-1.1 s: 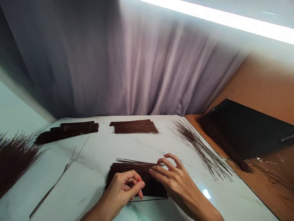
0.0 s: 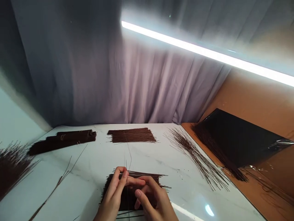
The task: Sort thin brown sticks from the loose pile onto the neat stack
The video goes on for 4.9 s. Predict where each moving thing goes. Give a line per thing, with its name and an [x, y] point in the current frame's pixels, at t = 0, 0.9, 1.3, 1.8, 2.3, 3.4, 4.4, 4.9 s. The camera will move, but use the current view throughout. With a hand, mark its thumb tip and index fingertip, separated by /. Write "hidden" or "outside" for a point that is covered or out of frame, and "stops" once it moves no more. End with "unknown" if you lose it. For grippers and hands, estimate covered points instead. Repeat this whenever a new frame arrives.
thin brown stick pair: [127, 175] [204, 160] hidden hidden hidden hidden hidden hidden
right hand: [139, 187]/[135, 181] [211, 166]/[215, 173] [182, 161]/[186, 165] [138, 143]/[138, 139] [138, 144]/[138, 138] [146, 183]/[144, 186] [145, 185]/[142, 188] [144, 184]/[145, 192]

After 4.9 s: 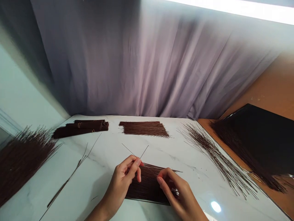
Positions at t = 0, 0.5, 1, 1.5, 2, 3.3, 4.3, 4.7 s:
thin brown stick pair: [140, 158] [143, 163] [161, 195] [155, 184] [147, 173] [144, 165] [147, 172] [149, 169]
left hand: [141, 159]/[142, 168] [145, 162]/[146, 172] [160, 192]/[158, 210] [156, 182]/[154, 198] [150, 175]/[143, 192] [146, 165]/[143, 174] [150, 171]/[146, 178] [150, 171]/[147, 176]
right hand: [160, 178]/[160, 186] [159, 178]/[158, 185] [162, 174]/[164, 182] [161, 185]/[161, 194] [164, 179]/[160, 186] [166, 166]/[166, 173] [161, 162]/[155, 158] [172, 168]/[171, 171]

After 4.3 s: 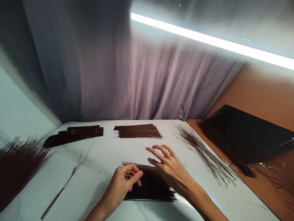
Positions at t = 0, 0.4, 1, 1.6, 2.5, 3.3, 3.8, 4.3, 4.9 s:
thin brown stick pair: [142, 171] [143, 169] [148, 175] [148, 178] [138, 168] [203, 148] hidden hidden hidden
thin brown stick pair: hidden hidden hidden hidden hidden hidden hidden [142, 165] [136, 158]
left hand: [144, 170]/[141, 178] [144, 170]/[142, 175] [147, 174]/[145, 182] [150, 177]/[146, 185] [139, 162]/[139, 174] [139, 174]/[143, 177] [136, 171]/[142, 175] [132, 170]/[139, 171] [133, 160]/[135, 167]
right hand: [154, 161]/[149, 158] [164, 165]/[163, 169] [163, 159]/[160, 160] [157, 164]/[154, 167] unknown

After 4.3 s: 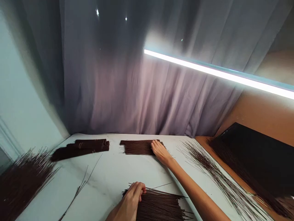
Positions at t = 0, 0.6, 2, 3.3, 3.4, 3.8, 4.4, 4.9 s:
thin brown stick pair: [151, 188] [145, 180] [143, 180] [143, 182] [143, 182] [143, 183] [145, 186] [155, 205]
left hand: [140, 195]/[147, 196] [142, 182]/[143, 191] [145, 179]/[143, 190] [145, 181]/[144, 192] [145, 181]/[145, 193] [145, 182]/[145, 193] [146, 184]/[146, 195] [158, 205]/[154, 220]
right hand: [149, 150]/[149, 144] [154, 149]/[153, 144] [167, 201]/[163, 204] [169, 207]/[164, 210] [169, 206]/[165, 210] [169, 208]/[164, 211] [169, 208]/[165, 211] [168, 192]/[170, 201]

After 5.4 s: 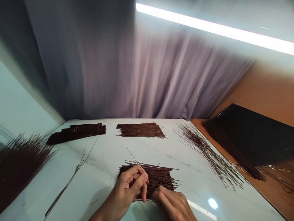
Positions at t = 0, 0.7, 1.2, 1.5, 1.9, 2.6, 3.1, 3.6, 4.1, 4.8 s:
thin brown stick pair: [143, 172] [153, 186] [146, 175] [149, 177] [146, 174] [148, 181] [148, 175] [147, 169] hidden hidden
left hand: [147, 171]/[144, 184] [156, 185]/[151, 197] [149, 172]/[145, 183] [150, 173]/[148, 186] [148, 171]/[144, 176] [154, 182]/[147, 186] [151, 174]/[146, 179] [148, 168]/[145, 173] [146, 174]/[149, 168] [143, 172]/[145, 176]
right hand: [160, 210]/[155, 206] [155, 178]/[157, 184] [161, 183]/[162, 190] [163, 176]/[163, 183] [160, 180]/[161, 189] [146, 173]/[135, 164] [163, 164]/[159, 169] [174, 177]/[168, 173] unknown

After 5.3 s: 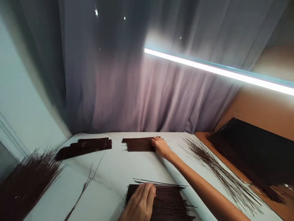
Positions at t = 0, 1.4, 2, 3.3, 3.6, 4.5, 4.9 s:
thin brown stick pair: hidden [148, 179] [152, 182] [164, 206] [152, 184] [159, 202] [157, 197]
left hand: [149, 191]/[157, 193] [150, 179]/[153, 190] [153, 182]/[155, 193] [167, 204]/outside [156, 184]/[155, 200] [163, 196]/[161, 218] [158, 193]/[155, 201]
right hand: [151, 146]/[151, 141] [170, 199]/[164, 198] [168, 200]/[162, 199] [167, 188]/[166, 196] [170, 198]/[164, 203] [178, 215]/[170, 215] [169, 205]/[164, 206]

